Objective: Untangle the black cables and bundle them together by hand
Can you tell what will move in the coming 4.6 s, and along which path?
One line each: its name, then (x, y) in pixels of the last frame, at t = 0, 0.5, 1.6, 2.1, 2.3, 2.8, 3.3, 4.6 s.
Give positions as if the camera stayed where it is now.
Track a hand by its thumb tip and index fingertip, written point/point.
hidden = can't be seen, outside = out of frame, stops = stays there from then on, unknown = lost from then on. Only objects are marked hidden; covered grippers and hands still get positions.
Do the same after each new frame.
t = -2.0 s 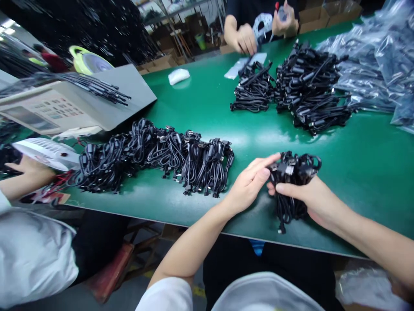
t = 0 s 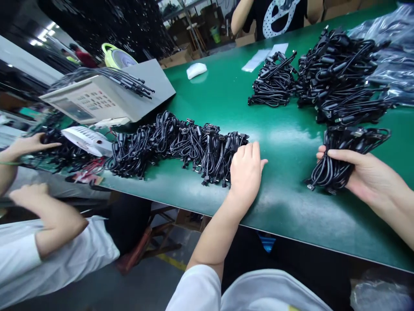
bundle of black cables: (343, 155) (275, 94) hidden hidden hidden hidden hidden hidden
bundle of black cables: hidden hidden (252, 154) (293, 174) (298, 175) (305, 184) (301, 179) (371, 168)
left hand: (268, 159)/(261, 147) (282, 164)/(283, 160) (305, 202)/(317, 196) (298, 170)/(288, 162) (300, 168)/(291, 165) (297, 166)/(294, 159) (292, 164)/(297, 155) (323, 211)/(319, 193)
right hand: (326, 155)/(326, 144) (271, 116)/(277, 100) (248, 160)/(262, 164) (292, 194)/(300, 197) (296, 192)/(303, 200) (299, 185)/(300, 194) (299, 190)/(302, 189) (380, 136)/(360, 153)

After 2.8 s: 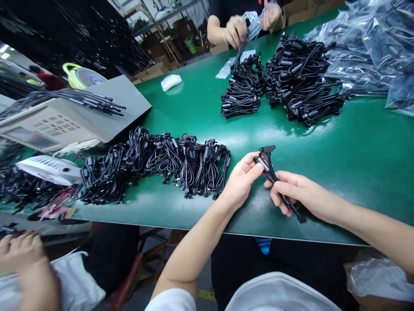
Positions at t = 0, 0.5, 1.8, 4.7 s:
bundle of black cables: (277, 181) (274, 177) (326, 157) (309, 176)
left hand: (266, 165)/(265, 158) (262, 164)/(267, 154) (296, 205)/(293, 187) (242, 248)/(239, 219)
right hand: (270, 183)/(275, 192) (275, 187)/(278, 186) (327, 128)/(317, 144) (292, 162)/(288, 167)

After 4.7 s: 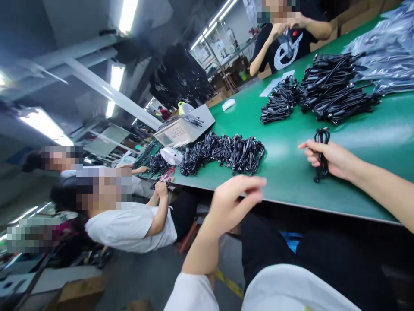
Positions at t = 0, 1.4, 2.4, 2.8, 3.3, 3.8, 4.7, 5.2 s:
bundle of black cables: (321, 154) (311, 160) (311, 153) (307, 156) (309, 157) (339, 125) (333, 134) (327, 138)
left hand: (264, 178)/(264, 168) (291, 140)/(288, 144) (289, 144)/(296, 133) (292, 146)/(298, 134) (294, 145)/(303, 138) (311, 163)/(312, 154) (307, 152)/(311, 163) (291, 147)/(293, 147)
right hand: (306, 143)/(305, 148) (292, 154)/(298, 162) (297, 149)/(297, 158) (296, 158)/(300, 163) (296, 154)/(300, 163) (328, 118)/(326, 116) (326, 127)/(324, 125) unknown

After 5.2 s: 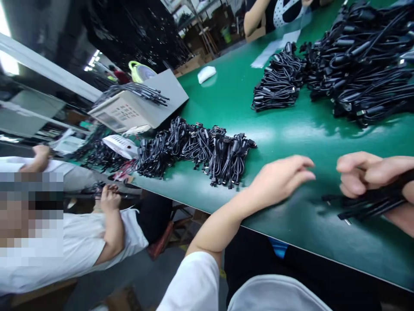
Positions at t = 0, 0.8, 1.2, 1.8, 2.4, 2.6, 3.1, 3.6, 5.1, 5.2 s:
bundle of black cables: (379, 171) (364, 188) (339, 190) (335, 193) (340, 191) (341, 188) (334, 196) (331, 198) (387, 162) (387, 163)
left hand: (305, 169)/(305, 166) (241, 144)/(237, 140) (298, 165)/(297, 154) (307, 185)/(314, 159) (295, 171)/(296, 163) (297, 174)/(297, 155) (303, 175)/(304, 162) (310, 190)/(324, 164) (327, 200)/(320, 191) (322, 195)/(316, 189)

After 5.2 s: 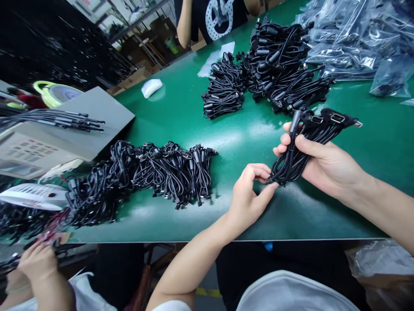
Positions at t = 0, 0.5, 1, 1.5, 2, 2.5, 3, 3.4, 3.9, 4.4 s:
bundle of black cables: (307, 144) (302, 146) (309, 144) (289, 164) (311, 144) (307, 145) (314, 149) (309, 148) (306, 146) (278, 182)
coiled black cable: hidden hidden hidden hidden (255, 203) (258, 206) (259, 207) (258, 207) (255, 197) (255, 190)
left hand: (276, 184)/(269, 180) (272, 183)/(266, 181) (263, 178)/(256, 164) (200, 161)/(193, 145) (280, 187)/(280, 172) (288, 195)/(284, 183) (292, 199)/(286, 184) (288, 192)/(284, 182) (269, 176)/(273, 162) (261, 174)/(255, 159)
right hand: (294, 135)/(289, 127) (291, 136)/(286, 129) (287, 146)/(282, 131) (272, 167)/(268, 160) (299, 146)/(296, 136) (300, 152)/(296, 140) (306, 157)/(307, 150) (300, 150)/(297, 140) (294, 145)/(293, 139) (261, 183)/(261, 181)

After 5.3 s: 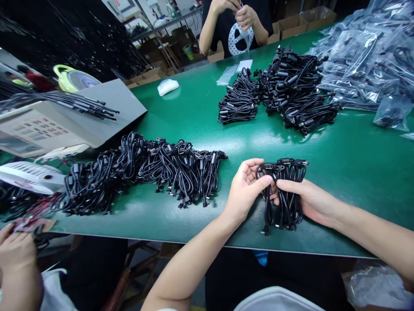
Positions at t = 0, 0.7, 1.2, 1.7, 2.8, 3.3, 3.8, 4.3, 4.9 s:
bundle of black cables: (290, 190) (291, 183) (288, 184) (327, 153) (315, 161) (307, 165) (303, 166) (297, 181) (259, 130)
coiled black cable: (267, 194) (268, 185) hidden hidden hidden hidden hidden hidden hidden
left hand: (272, 177)/(261, 163) (264, 170)/(259, 168) (274, 174)/(261, 165) (286, 194)/(279, 177) (275, 186)/(274, 188) (274, 183)/(273, 187) (279, 182)/(275, 186) (283, 191)/(279, 159) (245, 172)/(247, 160)
right hand: (275, 183)/(270, 185) (270, 188)/(275, 184) (270, 187)/(270, 173) (312, 151)/(312, 141) (296, 161)/(300, 150) (287, 169)/(288, 160) (283, 169)/(285, 161) (275, 198)/(273, 177) (258, 141)/(259, 139)

